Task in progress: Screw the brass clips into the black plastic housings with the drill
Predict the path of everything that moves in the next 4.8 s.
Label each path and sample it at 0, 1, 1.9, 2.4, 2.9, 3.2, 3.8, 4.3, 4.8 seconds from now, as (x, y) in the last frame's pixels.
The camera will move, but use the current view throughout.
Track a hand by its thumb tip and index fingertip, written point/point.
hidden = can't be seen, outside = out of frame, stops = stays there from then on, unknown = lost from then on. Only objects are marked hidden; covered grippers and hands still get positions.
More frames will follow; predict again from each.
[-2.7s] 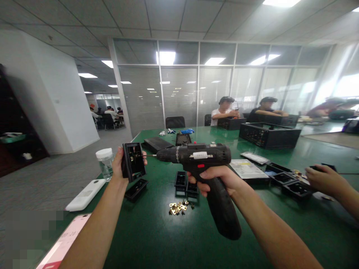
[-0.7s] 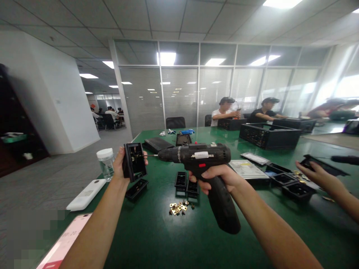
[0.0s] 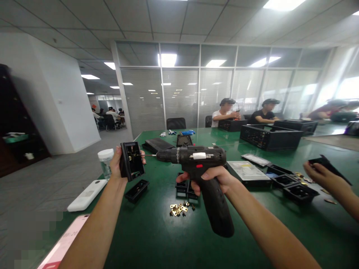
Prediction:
right hand: (204, 179)/(186, 178) (204, 181)/(195, 181) (205, 179)/(192, 179) (205, 179)/(195, 180) (205, 180)/(195, 181) (205, 179)/(192, 180) (206, 179)/(195, 179) (206, 181)/(193, 179) (204, 182)/(194, 185)

